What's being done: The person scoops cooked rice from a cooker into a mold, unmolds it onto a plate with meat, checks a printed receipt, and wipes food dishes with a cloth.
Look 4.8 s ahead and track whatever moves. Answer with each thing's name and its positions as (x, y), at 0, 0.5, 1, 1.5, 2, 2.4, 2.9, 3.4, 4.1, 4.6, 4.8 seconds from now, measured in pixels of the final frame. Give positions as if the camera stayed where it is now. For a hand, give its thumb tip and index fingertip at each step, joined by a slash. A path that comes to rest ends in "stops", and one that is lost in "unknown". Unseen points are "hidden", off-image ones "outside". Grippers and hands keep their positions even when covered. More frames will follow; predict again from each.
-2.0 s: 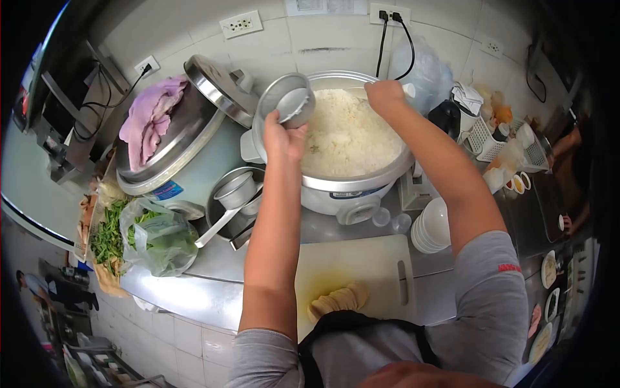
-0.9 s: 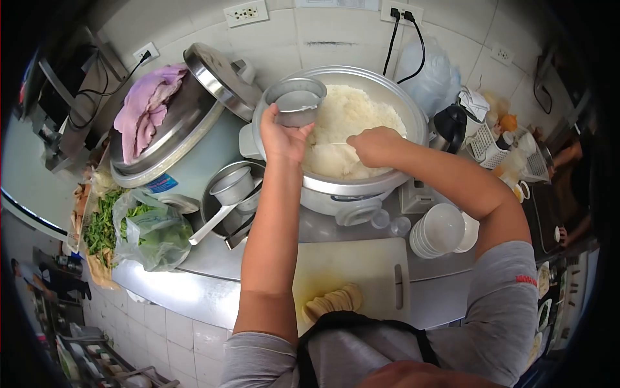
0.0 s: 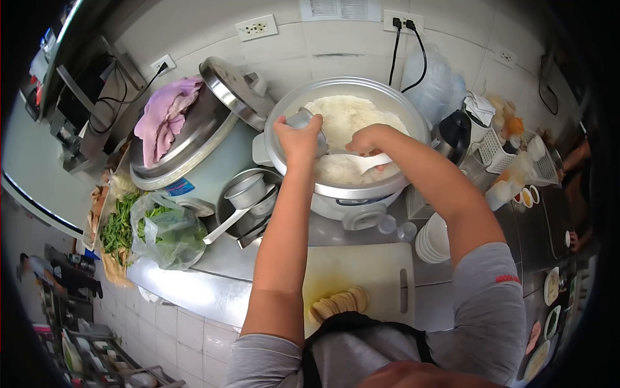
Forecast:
metal rice mold cup: (308, 132) (309, 129) (300, 127) (307, 116) (298, 112) (289, 112) (317, 122) (318, 121) (313, 119) stops
white rice paddle: (358, 164) (358, 164) (358, 164) (358, 164) (350, 164) (358, 143) (339, 94) (345, 94) (366, 149) (360, 165) (377, 121)
translucent round plastic liner: (334, 134) (328, 124) (321, 114) (305, 110) (299, 118) (289, 117) hidden hidden hidden hidden hidden
left hand: (321, 116)/(285, 117) (300, 107)/(282, 113) (280, 108)/(288, 108) (285, 111)/(295, 105) (279, 113)/(287, 107) (274, 114)/(277, 111) (295, 112)/(307, 109) (292, 111)/(306, 105) (291, 112)/(304, 109) stops
right hand: (349, 150)/(363, 159) (340, 152)/(336, 142) (322, 100)/(323, 101) (351, 107)/(355, 106) (365, 167)/(371, 158) (379, 138)/(393, 138) (374, 103)/(372, 94) (374, 87)/(369, 84) (387, 149)/(386, 147) (382, 156)/(376, 148) (397, 117)/(394, 115)

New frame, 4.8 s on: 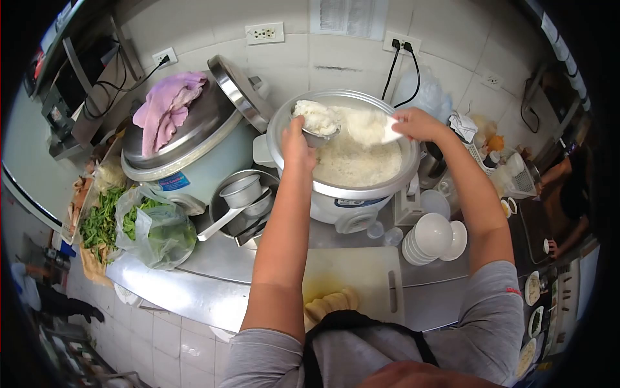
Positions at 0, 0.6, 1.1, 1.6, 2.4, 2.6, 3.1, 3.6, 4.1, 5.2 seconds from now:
metal rice mold cup: (317, 124) (321, 123) (319, 122) (319, 121) (312, 118) (321, 121) (321, 122) (251, 122) (114, 216) (116, 266)
white rice paddle: (382, 129) (347, 100) (333, 117) (326, 111) (336, 118) (338, 113) (329, 109) (290, 110) (239, 226) (239, 226)
steel rice cooker lid: (240, 92) (240, 92) (240, 92) (240, 92) (240, 92) (240, 92) (240, 92) (240, 92) (225, 84) (260, 70)
left hand: (301, 116)/(308, 112) (301, 115)/(311, 111) (304, 117)/(314, 110) (305, 118)/(308, 108) (299, 117)/(306, 108) (305, 116)/(308, 111) (305, 116)/(310, 110) (230, 128)/(241, 118) (96, 231)/(109, 210) (101, 278)/(110, 262)
right hand: (394, 129)/(390, 127) (375, 112)/(362, 93) (352, 124)/(340, 118) (344, 122)/(339, 117) (343, 130)/(337, 125) (354, 133)/(346, 111) (341, 123)/(336, 118) (326, 144)/(313, 114) (225, 112)/(233, 83) (258, 32)/(226, 15)

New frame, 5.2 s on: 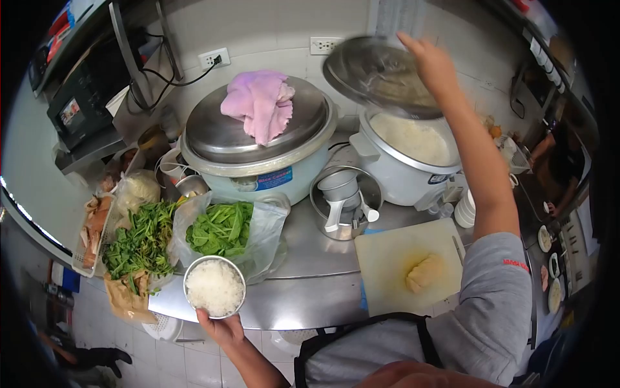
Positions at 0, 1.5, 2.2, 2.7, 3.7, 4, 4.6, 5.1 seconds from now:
metal rice mold cup: (214, 287) (504, 285) (534, 352) hidden hidden hidden hidden hidden
steel rice cooker lid: (386, 78) (528, 187) hidden hidden hidden hidden hidden hidden
left hand: (196, 309)/(197, 286) (505, 280)/(502, 273) (544, 332)/(537, 341) unknown
right hand: (421, 55)/(401, 35) (513, 288)/(496, 286) (534, 363)/(535, 350) unknown

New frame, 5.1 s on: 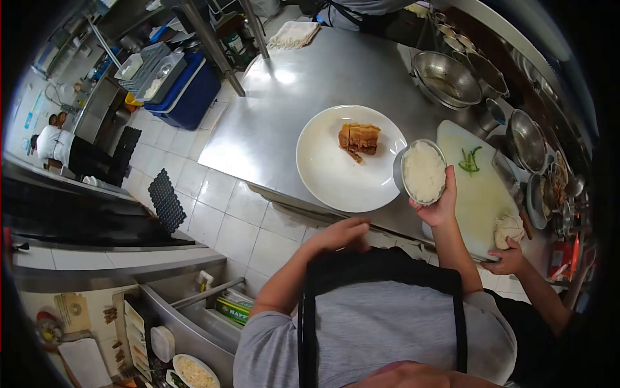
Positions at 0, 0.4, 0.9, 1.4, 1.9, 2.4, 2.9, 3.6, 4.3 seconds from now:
metal rice mold cup: (421, 173) (423, 170) (380, 155) (363, 161) (363, 165) (391, 156) (448, 213) (455, 325) outside
translucent round plastic liner: hidden hidden hidden hidden hidden (362, 166) (376, 151) (458, 322) outside
left hand: (366, 226)/(370, 227) (354, 170)/(357, 163) (335, 155)/(335, 149) (352, 184)/(356, 164) (342, 179)/(342, 157) (353, 186)/(353, 173) (372, 154)/(367, 153) (461, 291)/(458, 283) outside/(416, 384)
right hand: (453, 164)/(425, 158) (453, 161)/(425, 155) (384, 176)/(391, 154) (371, 183)/(367, 170) (369, 184)/(368, 175) (404, 174)/(401, 154) (460, 222)/(462, 207) (467, 333)/(459, 322) outside

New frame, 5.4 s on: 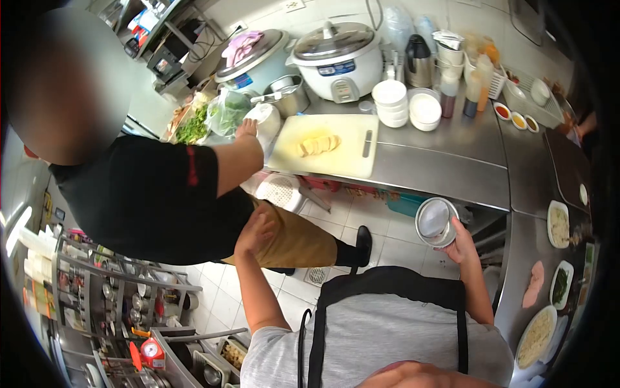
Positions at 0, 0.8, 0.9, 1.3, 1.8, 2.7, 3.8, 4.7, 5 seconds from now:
metal rice mold cup: (437, 222) (347, 128) (337, 122) (281, 95) (245, 88) (254, 95) (250, 91) (262, 87) (263, 91)
translucent round plastic liner: (434, 218) (344, 127) (334, 121) (279, 93) (244, 87) hidden hidden hidden hidden
small metal cup: hidden (281, 84) (281, 84) (281, 84) (280, 78) (257, 94) (253, 91) (265, 86) (266, 89)
small metal cup: hidden hidden hidden hidden hidden (280, 87) (272, 82) (259, 79) (263, 83)
left hand: (262, 213)/(262, 207) (272, 165)/(272, 165) (271, 155)/(273, 155) (276, 112)/(272, 104) (242, 97)/(240, 94) (245, 95)/(249, 95) (240, 91)/(248, 89) (255, 81)/(260, 83) (255, 88)/(262, 88)
right hand: (455, 216)/(439, 216) (359, 116)/(349, 125) (349, 110)/(339, 119) (292, 85)/(285, 94) (282, 83)/(285, 80) (293, 90)/(288, 84) (281, 84)/(283, 83) (268, 87)/(265, 84) (290, 92)/(281, 87)

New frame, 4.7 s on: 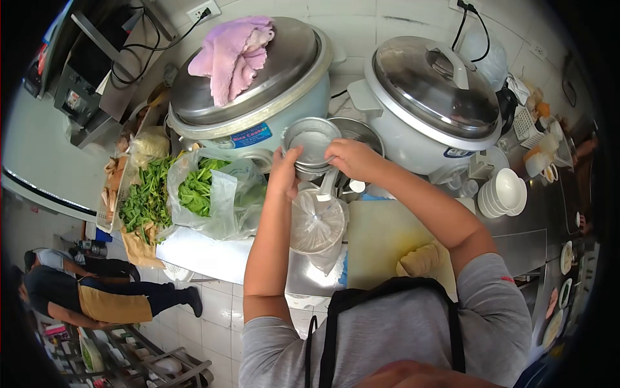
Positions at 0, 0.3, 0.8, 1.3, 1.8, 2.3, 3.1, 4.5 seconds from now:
metal rice mold cup: (311, 157) (301, 157) (296, 148) (315, 151) (329, 164) hidden hidden hidden
white rice paddle: (357, 184) (355, 178) (329, 172) (369, 123) (357, 133) (379, 185) (379, 185) hidden
small metal cup: (311, 151) (301, 151) (295, 140) (315, 147) (329, 163) hidden hidden hidden
small metal cup: (311, 143) (301, 142) (295, 131) (319, 143) (334, 161) hidden hidden hidden
white plastic serving spoon: (328, 183) (332, 173) (307, 176) (375, 105) (359, 110) (403, 171) hidden hidden
small salmon-pink cloth: (551, 303) (551, 303) (551, 303) (551, 303) (551, 303) (551, 303) (551, 303) (518, 281)
left hand: (294, 144)/(299, 143) (284, 153)/(292, 149) (276, 140)/(290, 136) (304, 142)/(292, 134) (317, 146)/(312, 147) (311, 165)/(299, 133) (430, 234)/(420, 216) (531, 265)/(528, 268)
right hand: (334, 164)/(326, 156) (375, 173)/(350, 157) (324, 183)/(316, 171) (356, 128)/(365, 112) (349, 137)/(360, 117) (422, 232)/(433, 167) (524, 307)/(527, 303) (530, 288)/(529, 286)

